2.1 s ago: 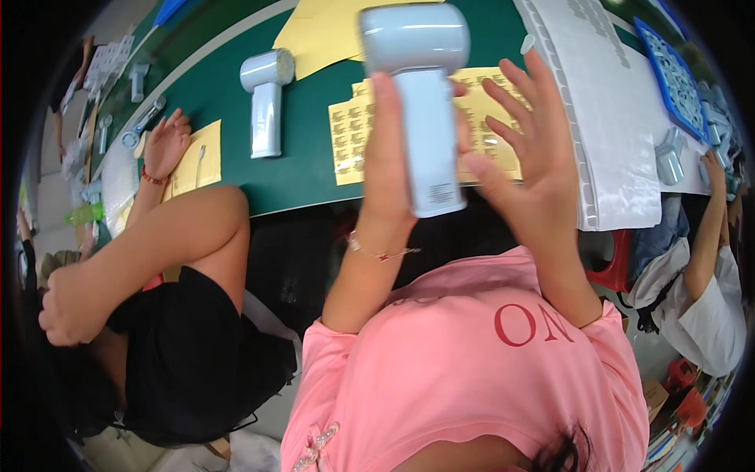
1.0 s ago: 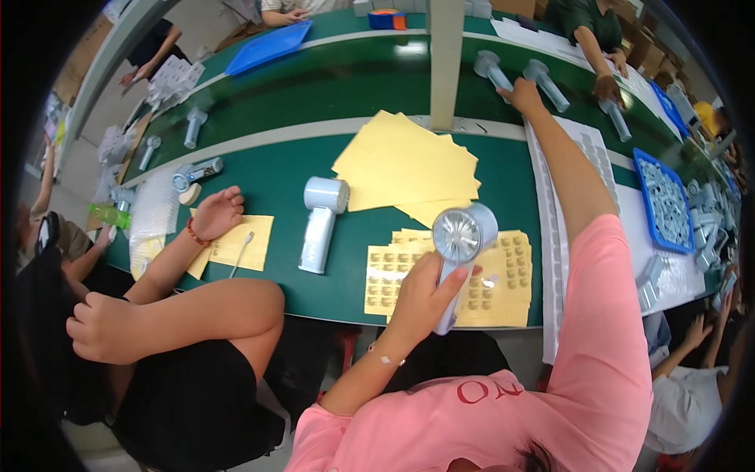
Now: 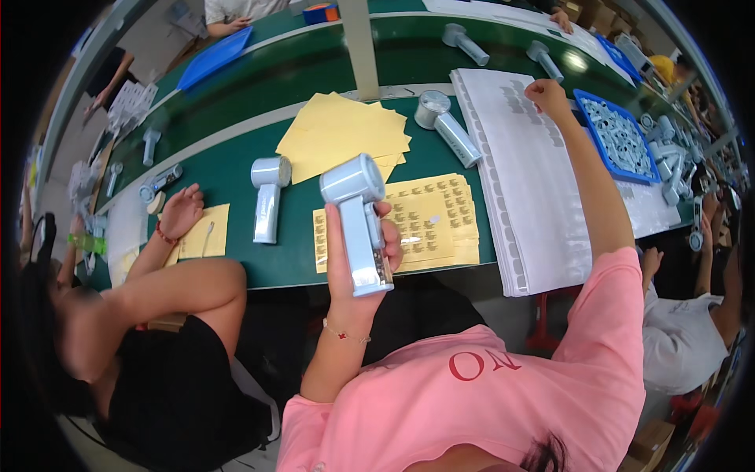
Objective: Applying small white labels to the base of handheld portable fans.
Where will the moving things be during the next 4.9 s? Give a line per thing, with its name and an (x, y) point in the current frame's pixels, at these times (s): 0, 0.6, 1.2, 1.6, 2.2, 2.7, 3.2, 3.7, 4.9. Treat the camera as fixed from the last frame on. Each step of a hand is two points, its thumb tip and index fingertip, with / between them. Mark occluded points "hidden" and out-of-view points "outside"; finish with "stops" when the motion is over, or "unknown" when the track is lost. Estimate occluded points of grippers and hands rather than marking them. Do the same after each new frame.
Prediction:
light blue handheld fan: (359, 219) (331, 214) (335, 193) (348, 202) (372, 228) (371, 232) (370, 234) (370, 236) (360, 245)
translucent gray base sticker: hidden hidden hidden (420, 296) (398, 279) (393, 278) stops
left hand: (324, 205)/(383, 206) (298, 200)/(352, 191) (354, 211)/(333, 192) (334, 187)/(362, 186) (365, 207)/(393, 210) (361, 208)/(382, 215) (359, 208)/(380, 216) (358, 210)/(381, 218) (344, 221)/(366, 221)
right hand: (524, 92)/(524, 92) (511, 85)/(512, 80) (512, 122)/(512, 107) (429, 294)/(429, 286) (406, 283)/(407, 273) (403, 282)/(405, 273) (403, 284)/(404, 274) (402, 286)/(405, 276) (400, 273)/(431, 231)

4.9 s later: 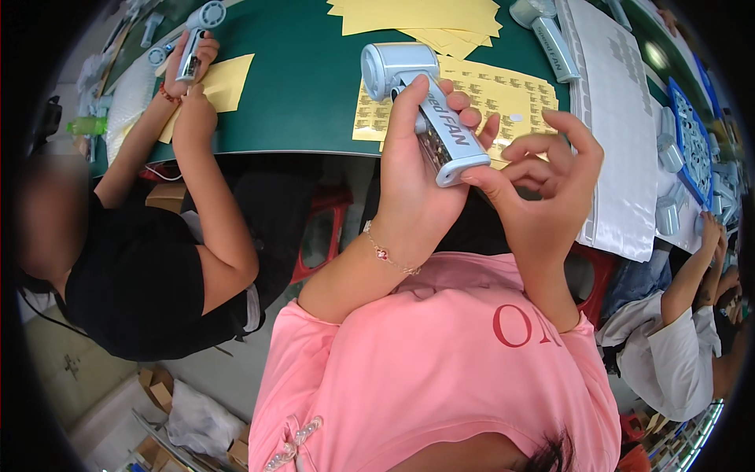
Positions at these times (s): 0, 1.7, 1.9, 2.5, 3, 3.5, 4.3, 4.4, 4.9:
light blue handheld fan: (431, 112) (297, 47) stops
light blue handheld fan: hidden outside (481, 67) (501, 91) (500, 92) (507, 94) (503, 88) (500, 88) (497, 85)
small white label tab: (516, 118) hidden hidden (529, 111) (527, 112) hidden hidden hidden (545, 120)
left hand: (420, 75)/(447, 85) (410, 59)/(393, 28) (459, 53)/(506, 59) (527, 103)/(482, 97) (526, 103)/(478, 97) (529, 104)/(480, 99) (529, 98)/(479, 99) (527, 96)/(479, 99) (521, 87)/(481, 97)
right hand: (478, 162)/(535, 125) outside (545, 143)/(545, 91) (517, 128)/(524, 123) (522, 127)/(529, 126) (516, 133)/(524, 130) (517, 121)/(524, 120) (519, 133)/(526, 131) (546, 118)/(551, 118)

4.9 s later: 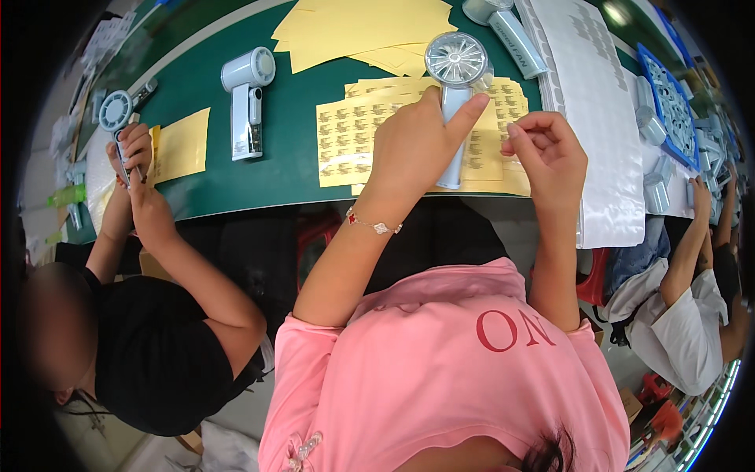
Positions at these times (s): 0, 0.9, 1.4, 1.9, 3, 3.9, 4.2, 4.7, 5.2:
light blue handheld fan: (455, 100) (459, 101) (464, 98) (462, 100) (443, 118) (438, 127) (432, 128) (428, 137) (419, 140)
small white label tab: (511, 133) (520, 138) hidden hidden (465, 193) (456, 202) (450, 202) (452, 205) (528, 166)
left hand: (481, 100)/(441, 114) (488, 104)/(441, 115) (488, 105)/(443, 116) (487, 109)/(441, 119) (409, 71)/(480, 101) (400, 78)/(474, 105) (395, 82)/(469, 108) (394, 91)/(462, 111) (374, 95)/(458, 113)
right hand: (512, 128)/(518, 126) (521, 141)/(519, 125) (491, 133)/(491, 130) (485, 132)/(490, 128) (479, 190)/(476, 178) (469, 202)/(467, 188) (463, 204)/(462, 187) (458, 207)/(464, 196) (509, 203)/(542, 156)

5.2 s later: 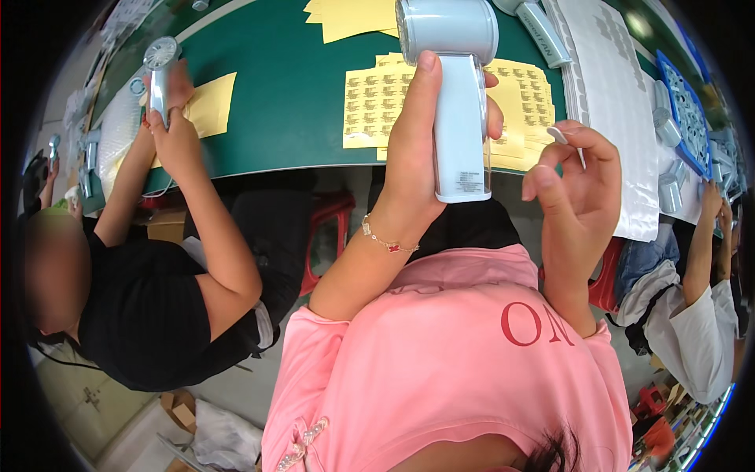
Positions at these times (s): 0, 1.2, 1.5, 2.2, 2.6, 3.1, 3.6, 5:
light blue handheld fan: (458, 97) (434, 113) (428, 97) (289, 69) stops
light blue handheld fan: hidden hidden hidden outside outside (422, 76) (460, 52) (461, 42)
small white label tab: (557, 135) (602, 142) (613, 153) hidden hidden (548, 107) (513, 105) (538, 124)
left hand: (418, 51)/(492, 82) (389, 71)/(485, 84) (389, 58)/(481, 70) (303, 67)/(275, 81) (341, 71)/(291, 56) (403, 52)/(454, 68) (471, 54)/(462, 77) (468, 36)/(472, 76)
right hand: (538, 168)/(570, 127) (575, 190)/(611, 136) (610, 178)/(621, 155) outside unknown

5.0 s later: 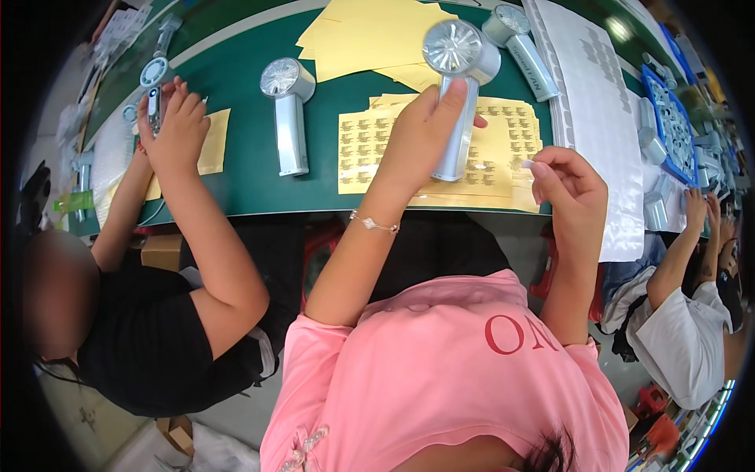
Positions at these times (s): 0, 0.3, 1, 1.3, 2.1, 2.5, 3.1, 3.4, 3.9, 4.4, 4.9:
light blue handheld fan: (521, 50) (521, 50) (521, 50) (521, 50) (521, 50) (521, 50) (537, 50) (493, 110) (409, 124) (458, 109) (464, 119)
light blue handheld fan: (458, 92) (467, 112) (461, 120) (458, 122) (390, 108) (346, 59) (315, 87) stops
small white label tab: (527, 164) (482, 186) (471, 194) (468, 194) hidden hidden hidden (535, 105) (551, 171) (487, 145) (492, 152)
left hand: (463, 81)/(465, 116) (433, 73)/(498, 105) (427, 79)/(495, 112) (423, 81)/(492, 112) (362, 87)/(411, 96) (368, 72)/(328, 78) (441, 104)/(404, 71) (459, 104)/(508, 94) (369, 91)/(435, 109) (483, 109)/(454, 122) (492, 124)/(449, 131)
right hand: (530, 167)/(530, 161) (496, 185)/(492, 174) (484, 194)/(478, 181) (479, 194)/(477, 183) (532, 145)/(582, 98) (534, 64)/(557, 29) (548, 86)/(561, 48) (512, 163)/(543, 113) (556, 172)/(562, 165) (496, 146)/(499, 142) (482, 149)/(486, 145)

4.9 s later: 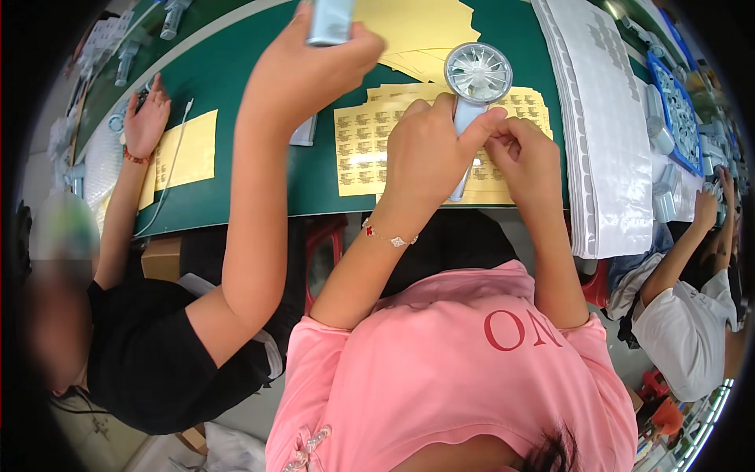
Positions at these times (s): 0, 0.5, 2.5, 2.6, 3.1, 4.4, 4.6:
light blue handheld fan: (472, 111) (481, 113) (471, 146) (469, 147) (448, 144) (283, 115) (283, 115)
light blue handheld fan: (330, 18) (330, 18) (330, 18) (330, 18) (330, 18) (382, 11) (425, 19)
small white label tab: (502, 146) (508, 155) (479, 231) (478, 228) (502, 167) (510, 158) (510, 158)
left hand: (502, 115)/(454, 122) (502, 112)/(456, 114) (415, 81)/(500, 113) (412, 81)/(498, 113) (368, 90)/(469, 104) (411, 4)/(365, 12) (475, 8)/(413, 1)
right hand: (490, 140)/(493, 136) (515, 155)/(518, 149) (488, 220)/(489, 210) (487, 216)/(488, 207) (475, 198)/(519, 157) (519, 152)/(526, 142) (475, 146)/(505, 90)

